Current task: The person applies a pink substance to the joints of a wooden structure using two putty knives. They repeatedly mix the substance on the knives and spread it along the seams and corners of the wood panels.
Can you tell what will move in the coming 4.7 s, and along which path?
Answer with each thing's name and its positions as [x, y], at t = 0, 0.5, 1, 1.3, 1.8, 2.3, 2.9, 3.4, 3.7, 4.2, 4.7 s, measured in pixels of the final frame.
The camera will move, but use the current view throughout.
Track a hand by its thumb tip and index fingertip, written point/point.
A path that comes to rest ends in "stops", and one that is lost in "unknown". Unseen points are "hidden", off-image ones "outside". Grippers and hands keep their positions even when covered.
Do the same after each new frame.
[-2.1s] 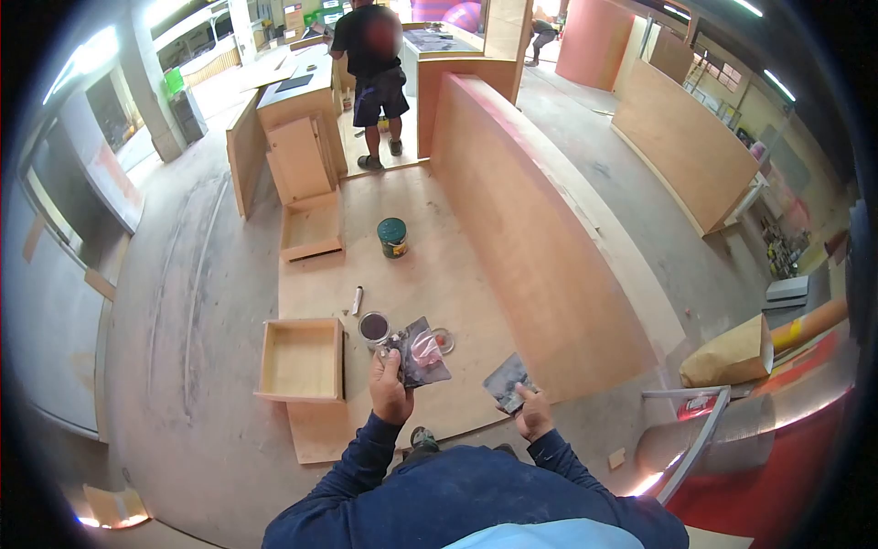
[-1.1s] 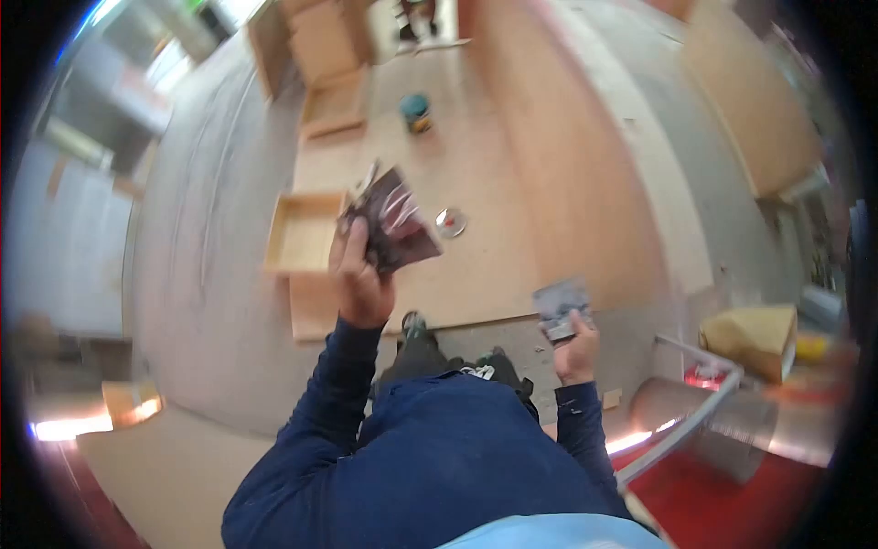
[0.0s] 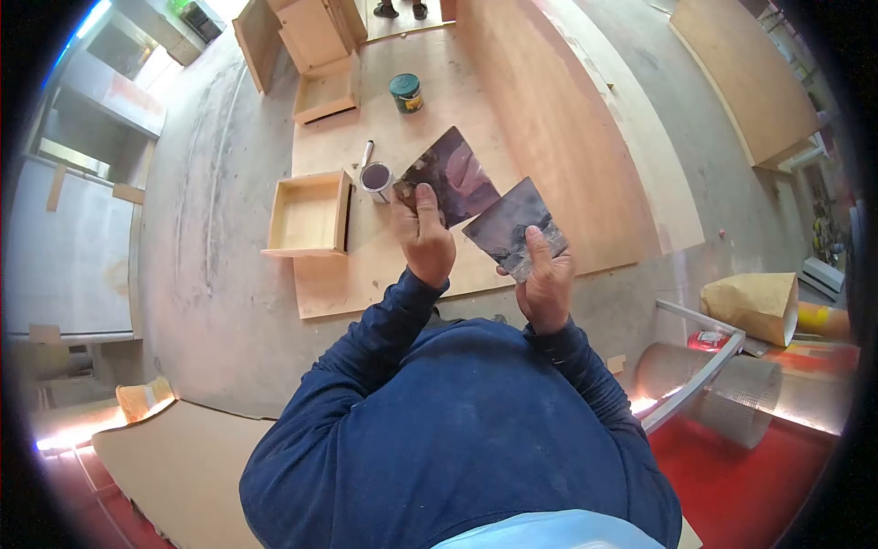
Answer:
metal putty knife blade: [447, 178] [478, 211] [455, 175] [466, 183] [469, 177] [469, 177] [465, 164] [491, 209] [499, 210] [566, 255] [587, 249]
metal putty knife blade: [516, 229] [561, 188] [541, 196] [527, 185] [521, 179] [510, 194] [522, 223] [536, 242] [533, 240] [618, 294] [642, 322]
left hand: [420, 187]/[415, 171] [454, 207]/[457, 190] [431, 168]/[438, 157] [450, 173]/[449, 159] [454, 168]/[458, 161] [451, 165]/[460, 156] [440, 169]/[442, 158] [464, 207]/[470, 194] [478, 209]/[486, 191] [546, 243]/[553, 235] [566, 240]/[573, 232]
right hand: [530, 234]/[528, 224] [574, 210]/[568, 196] [545, 228]/[523, 201] [533, 219]/[510, 194] [531, 219]/[512, 194] [529, 229]/[504, 203] [543, 230]/[543, 222] [538, 251]/[544, 227] [529, 279]/[524, 250] [606, 327]/[605, 290] [630, 341]/[637, 321]

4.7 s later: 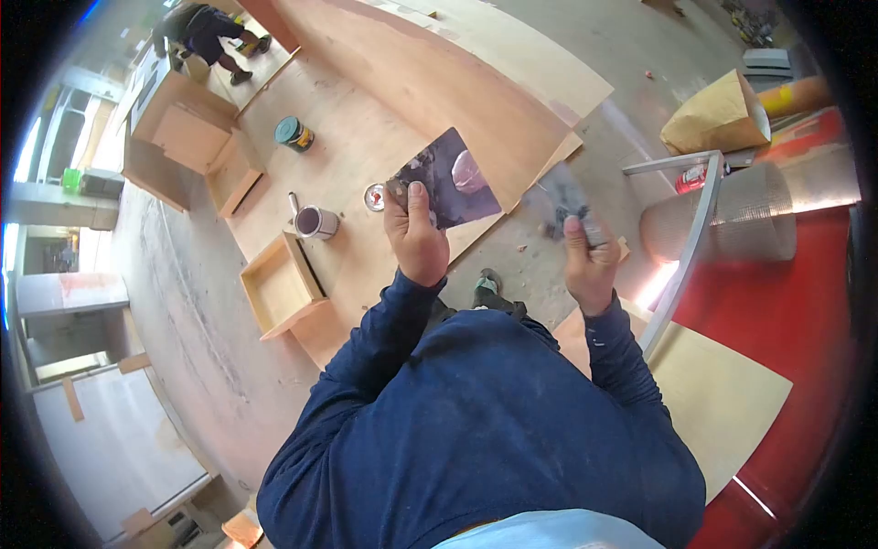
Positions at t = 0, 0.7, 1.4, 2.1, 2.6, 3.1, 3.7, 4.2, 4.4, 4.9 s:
metal putty knife blade: [446, 180] [422, 145] [346, 84] [365, 48] [387, 22] [407, 2] outside [367, 5] stops
metal putty knife blade: [564, 207] [435, 139] [521, 139] [497, 79] [552, 17] [446, 11] [454, 51] stops
left hand: [419, 185]/[422, 174] [400, 138]/[417, 129] [328, 79]/[341, 72] [346, 44]/[357, 38] [367, 18]/[379, 15] outside outside [353, 2]/[358, 1] stops
right hand: [564, 233]/[558, 210] [446, 172]/[429, 127] [527, 163]/[517, 134] [509, 92]/[490, 81] [550, 23]/[548, 21] [458, 25]/[443, 6] [452, 63]/[452, 47] stops

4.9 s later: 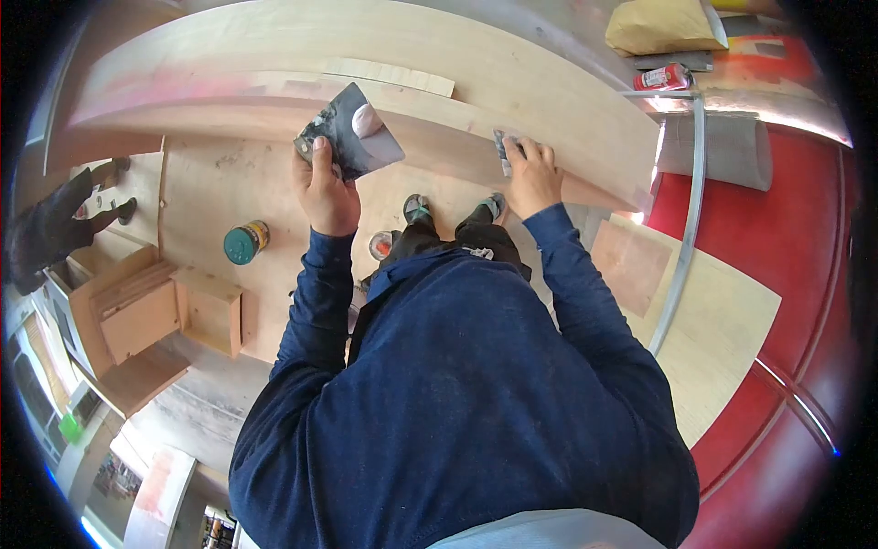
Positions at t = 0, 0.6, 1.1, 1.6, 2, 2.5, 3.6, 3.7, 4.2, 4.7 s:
metal putty knife blade: [351, 135] [362, 148] [436, 164] [528, 156] [545, 142] [574, 167] [565, 171] [563, 170] [555, 168] [572, 157]
metal putty knife blade: [509, 151] [479, 145] [482, 182] [571, 205] [626, 233] [638, 214] [636, 206] [634, 220] [613, 207] [611, 205]
left hand: [318, 139]/[322, 128] [331, 152]/[335, 140] [410, 157]/[419, 146] [511, 150]/[510, 135] [524, 130]/[527, 120] [560, 156]/[560, 141] [551, 163]/[551, 146] [548, 161]/[546, 144] [538, 157]/[538, 142] [555, 159]/[563, 151]
right hand: [515, 168]/[509, 139] [489, 166]/[474, 137] [500, 193]/[479, 157] [575, 235]/[571, 196] [623, 253]/[624, 226] [639, 231]/[640, 208] [638, 226]/[639, 201] [638, 233]/[636, 208] [612, 226]/[611, 202] [607, 237]/[621, 211]

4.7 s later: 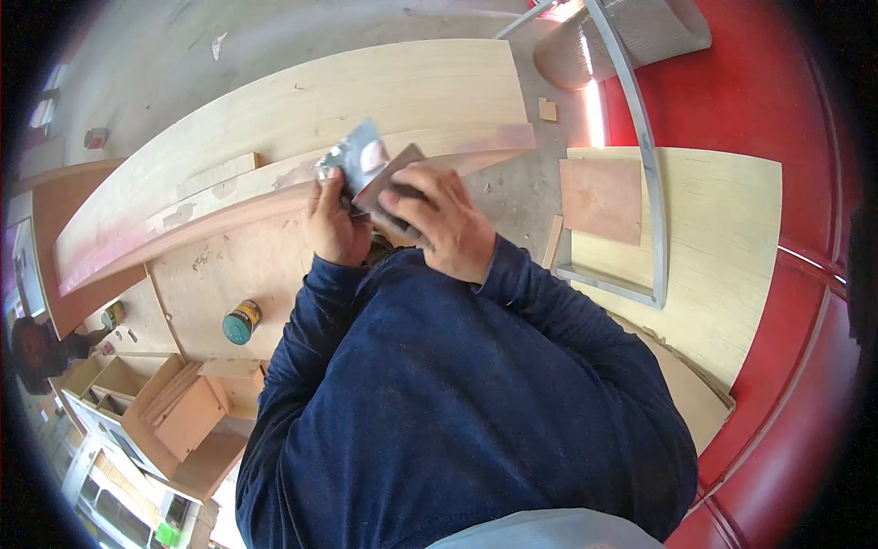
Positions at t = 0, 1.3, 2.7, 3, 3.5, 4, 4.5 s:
metal putty knife blade: [355, 158] [214, 253] [144, 230] [140, 231] [136, 234] [133, 235] [143, 231]
metal putty knife blade: [392, 189] [233, 250] [251, 208] [248, 212] [223, 224] [208, 202] [189, 229]
left hand: [332, 175]/[343, 158] [204, 266]/[202, 254] [132, 235]/[136, 224] [129, 236]/[134, 226] [125, 243]/[127, 235] [121, 243]/[123, 236] [130, 239]/[132, 230]
right hand: [421, 220]/[394, 193] [265, 263]/[228, 254] [265, 226]/[244, 201] [261, 222]/[241, 200] [235, 238]/[218, 215] [219, 218]/[201, 200] [200, 245]/[185, 223]

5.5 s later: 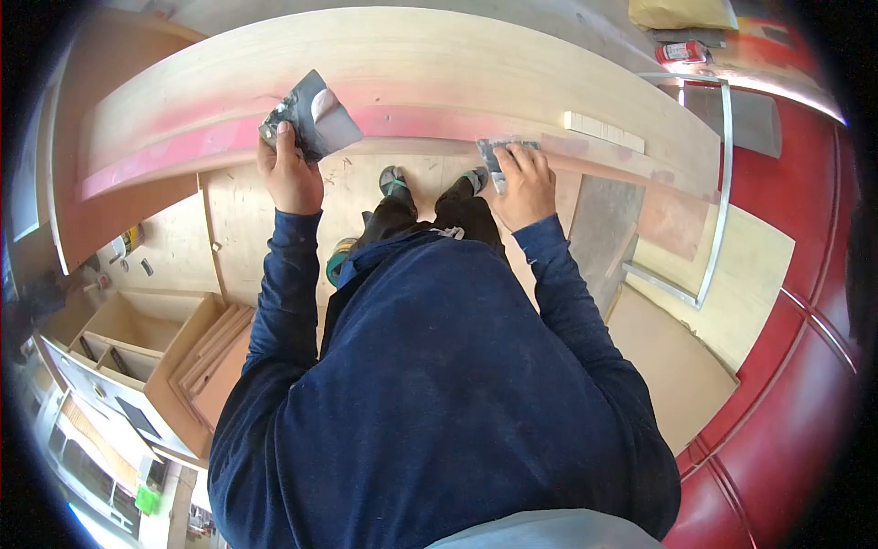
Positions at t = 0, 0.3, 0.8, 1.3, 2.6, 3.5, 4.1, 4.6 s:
metal putty knife blade: [313, 118] [312, 122] [298, 137] [258, 122] [300, 162] [410, 108] [615, 221] [681, 256]
metal putty knife blade: [501, 161] [506, 153] [436, 136] [418, 146] [385, 186] [485, 166] [643, 269] [621, 307]
left hand: [281, 123]/[283, 112] [280, 129]/[283, 117] [270, 150]/[271, 138] [228, 133]/[232, 123] [279, 155]/[284, 141] [383, 87]/[398, 80] [615, 208]/[621, 206] [688, 246]/[689, 244]
right hand: [505, 171]/[502, 149] [515, 174]/[506, 144] [452, 165]/[432, 130] [425, 167]/[416, 131] [408, 197]/[374, 164] [459, 220]/[486, 166] [614, 282]/[647, 271] [619, 308]/[626, 302]

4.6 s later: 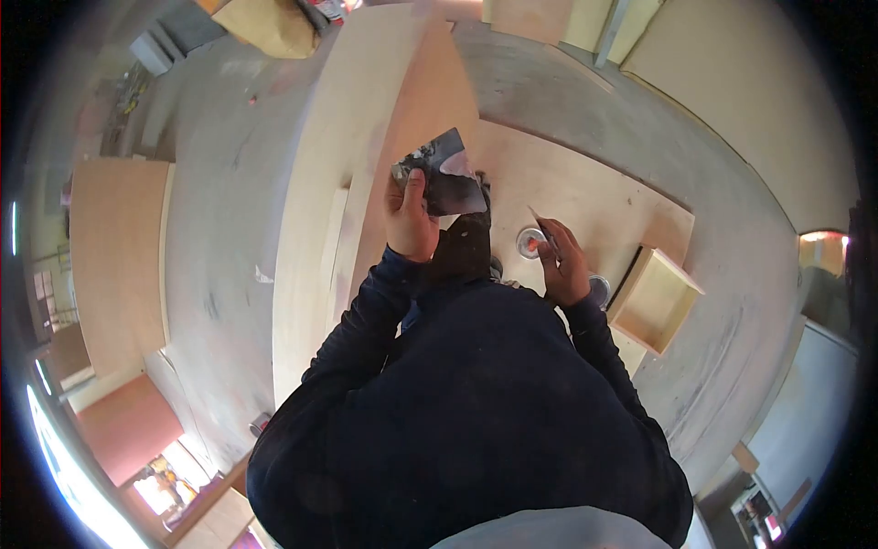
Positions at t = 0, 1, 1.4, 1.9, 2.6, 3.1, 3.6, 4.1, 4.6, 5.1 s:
metal putty knife blade: [442, 174] [481, 18] [491, 4] [473, 0] [305, 109] [307, 162] [311, 153] [319, 159] [327, 158] [329, 157]
metal putty knife blade: [546, 235] [551, 21] outside outside [447, 88] [408, 99] [421, 126] [420, 133] [413, 109] [420, 83]
left hand: [418, 171]/[422, 158] [463, 14]/[465, 10] [476, 2]/[473, 2] outside/[458, 2] [287, 118]/[277, 116] [288, 168]/[280, 165] [290, 155]/[284, 155] [301, 160]/[294, 159] [303, 158]/[300, 157] [306, 158]/[303, 156]
right hand: [543, 242]/[545, 220] [552, 25]/[545, 18] outside outside [458, 86]/[442, 85] [405, 105]/[404, 96] [422, 134]/[416, 121] [424, 145]/[415, 129] [419, 114]/[410, 102] [419, 84]/[415, 77]

